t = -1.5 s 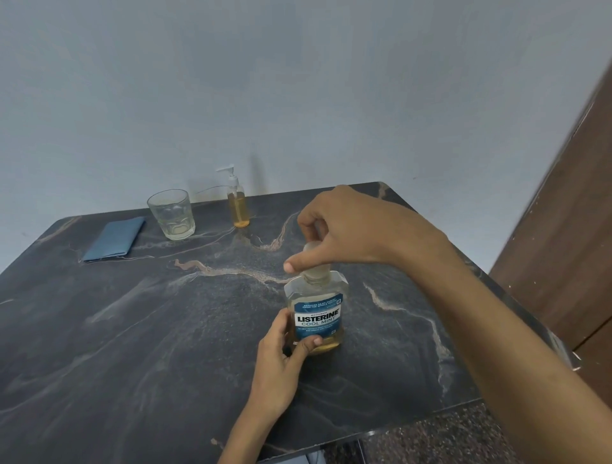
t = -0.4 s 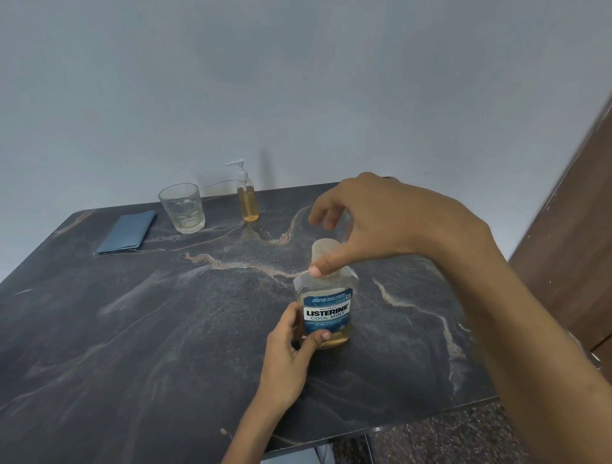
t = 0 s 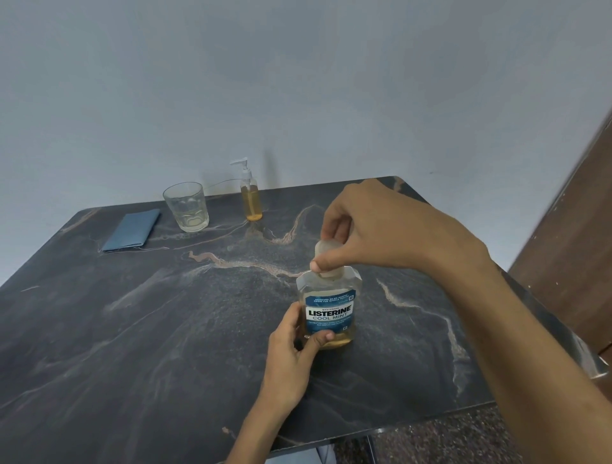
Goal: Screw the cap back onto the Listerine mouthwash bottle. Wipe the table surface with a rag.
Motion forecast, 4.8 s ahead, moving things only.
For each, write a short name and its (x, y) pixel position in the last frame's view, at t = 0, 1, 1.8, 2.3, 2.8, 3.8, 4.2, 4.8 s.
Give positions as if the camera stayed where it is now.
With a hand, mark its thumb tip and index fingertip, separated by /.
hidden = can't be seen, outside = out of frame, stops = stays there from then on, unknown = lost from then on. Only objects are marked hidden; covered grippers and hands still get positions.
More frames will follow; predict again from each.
Listerine mouthwash bottle: (329, 306) (329, 306) (333, 298) (330, 199) (320, 179) stops
translucent mouthwash cap: (329, 256) (329, 257) (334, 248) (333, 155) (320, 145) stops
left hand: (330, 329)/(323, 300) (334, 332)/(323, 300) (314, 328)/(309, 301) (313, 229)/(309, 203) (304, 208)/(305, 186) (284, 221)/(281, 196) (194, 269)/(201, 243) (37, 304)/(50, 273)
right hand: (305, 264)/(319, 245) (339, 342)/(340, 307) (343, 330)/(348, 303) (335, 222)/(342, 205) (326, 197)/(332, 185) (336, 215)/(350, 193) (330, 259)/(337, 231) (184, 240)/(183, 240)

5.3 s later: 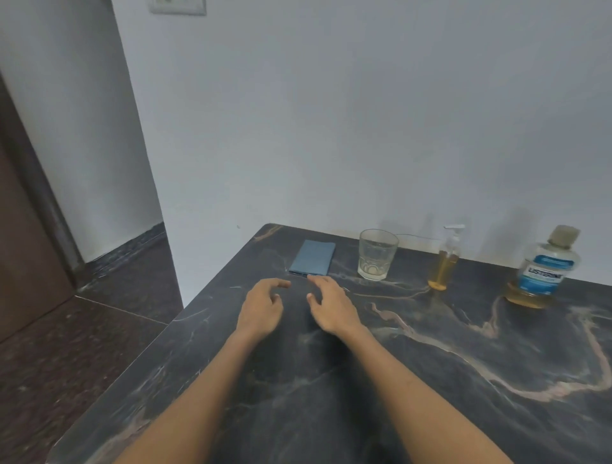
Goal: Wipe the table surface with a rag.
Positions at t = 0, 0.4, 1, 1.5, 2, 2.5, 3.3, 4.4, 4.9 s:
folded blue rag: (313, 257) (313, 256) (303, 295) (300, 424) (227, 387) (246, 448) (247, 439) (312, 400) outside
left hand: (272, 295)/(288, 282) (293, 270)/(288, 252) (286, 311)/(286, 309) outside (154, 462)/(142, 427) (116, 454)/(64, 440) outside/(37, 460) outside/(223, 438) outside/(277, 420)
right hand: (309, 291)/(309, 273) (309, 266)/(308, 258) (296, 322)/(296, 312) (295, 428)/(318, 385) (195, 395)/(226, 343) (212, 458)/(250, 432) (213, 445)/(239, 415) (288, 411)/(305, 371) outside/(559, 438)

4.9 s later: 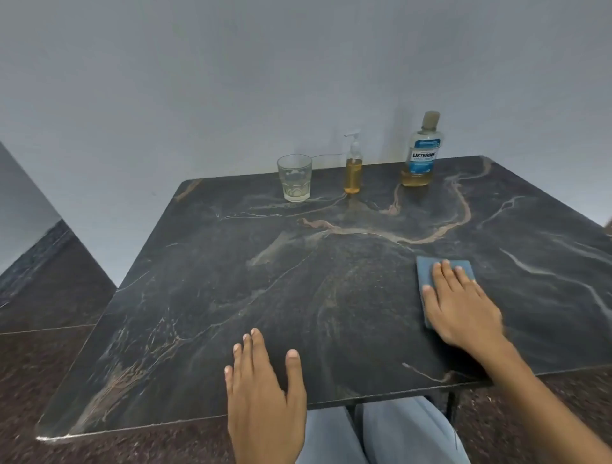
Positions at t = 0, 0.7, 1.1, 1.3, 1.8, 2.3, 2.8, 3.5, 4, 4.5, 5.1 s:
folded blue rag: (447, 287) (497, 320) (358, 273) (386, 321) (456, 242) (604, 306) (564, 306) outside (575, 228) (509, 258) (367, 230)
left hand: (289, 355)/(245, 319) (354, 336)/(327, 302) (362, 330)/(331, 298) (389, 335)/(351, 298) (425, 322)/(385, 293) (464, 311)/(404, 280) (540, 306)/(482, 269) (568, 297)/(520, 257) (512, 266)/(478, 232) (468, 245)/(423, 220) (384, 252)/(340, 234)
right hand: (427, 282)/(439, 257) (477, 310)/(484, 281) (345, 278)/(344, 251) (379, 346)/(357, 316) (438, 244)/(443, 226) (594, 310)/(574, 273) (572, 324)/(528, 285) outside (558, 225)/(559, 212) (508, 275)/(487, 256) (360, 236)/(355, 220)

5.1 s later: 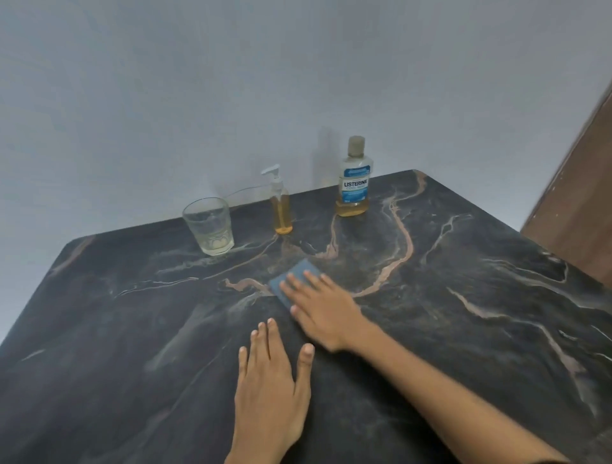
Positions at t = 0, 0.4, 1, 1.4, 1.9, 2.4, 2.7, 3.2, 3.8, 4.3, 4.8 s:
folded blue rag: (301, 287) (370, 282) (257, 378) (217, 298) (143, 338) (31, 410) (114, 283) (128, 284) (94, 302) (126, 281) (223, 282)
left hand: (313, 351)/(266, 307) (245, 365)/(206, 332) (167, 407)/(128, 373) (134, 420)/(96, 389) (36, 439)/(3, 406) outside outside (46, 371)/(7, 353) (113, 326)/(90, 342) (144, 252)/(96, 226) (231, 214)/(186, 199)
right hand: (293, 300)/(287, 274) (356, 283)/(354, 259) (251, 416)/(244, 353) (198, 309)/(199, 282) (137, 353)/(122, 327) (35, 434)/(0, 432) (101, 290)/(89, 275) (119, 293)/(108, 279) (88, 314)/(68, 302) (118, 298)/(105, 284) (221, 291)/(216, 287)

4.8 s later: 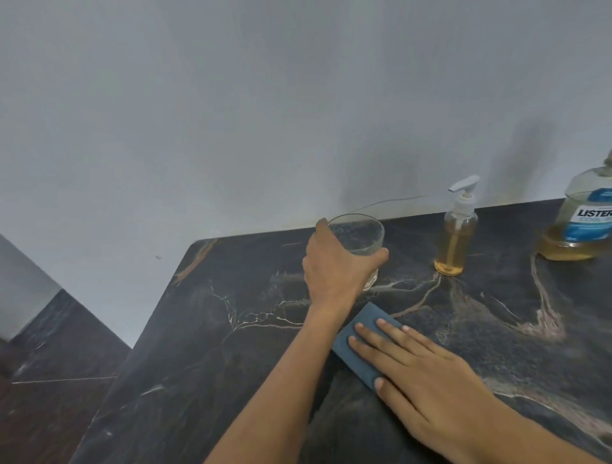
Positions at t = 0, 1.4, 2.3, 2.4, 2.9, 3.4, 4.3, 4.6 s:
folded blue rag: (373, 346) (419, 322) (536, 316) (554, 339) (460, 238) (522, 285) outside outside
clear drinking glass: (357, 250) (311, 248) (329, 250) stops
small pump bottle of amber liquid: (456, 237) (456, 237) (456, 237) (456, 237) (406, 180) (430, 199) (464, 237) (464, 237)
left hand: (389, 245)/(324, 215) (343, 238)/(283, 214) (399, 235)/(319, 196) (462, 245)/(395, 193) (434, 185)/(415, 184) (458, 205)/(434, 201) (511, 255)/(438, 230) outside/(573, 209)
right hand: (376, 367)/(358, 345) (415, 348)/(384, 303) (551, 348)/(490, 290) (589, 374)/(504, 317) (438, 235)/(433, 214) (512, 292)/(485, 260) outside outside

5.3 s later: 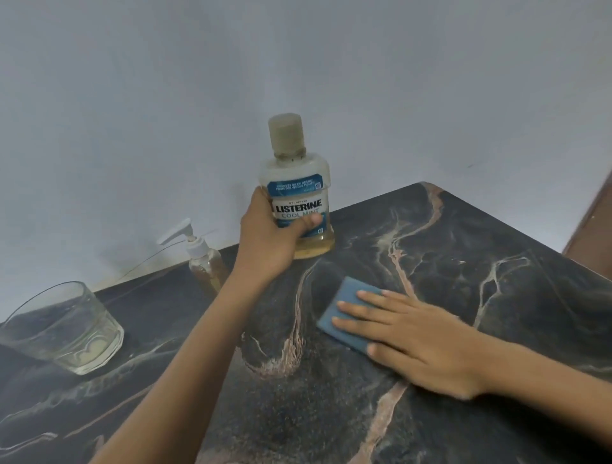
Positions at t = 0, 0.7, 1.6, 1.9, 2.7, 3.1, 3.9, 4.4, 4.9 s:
Listerine mouthwash bottle: (297, 203) (323, 234) stops
translucent mouthwash cap: (287, 135) (315, 176) stops
folded blue rag: (360, 316) (393, 234) (567, 271) (415, 375) outside outside outside outside outside
left hand: (318, 213)/(291, 187) (342, 244)/(316, 218) (338, 306)/(278, 255) (305, 430)/(243, 361) outside outside outside outside outside
right hand: (365, 340)/(330, 309) (390, 245)/(374, 224) (549, 275)/(539, 243) (385, 394)/(369, 338) outside outside outside outside outside

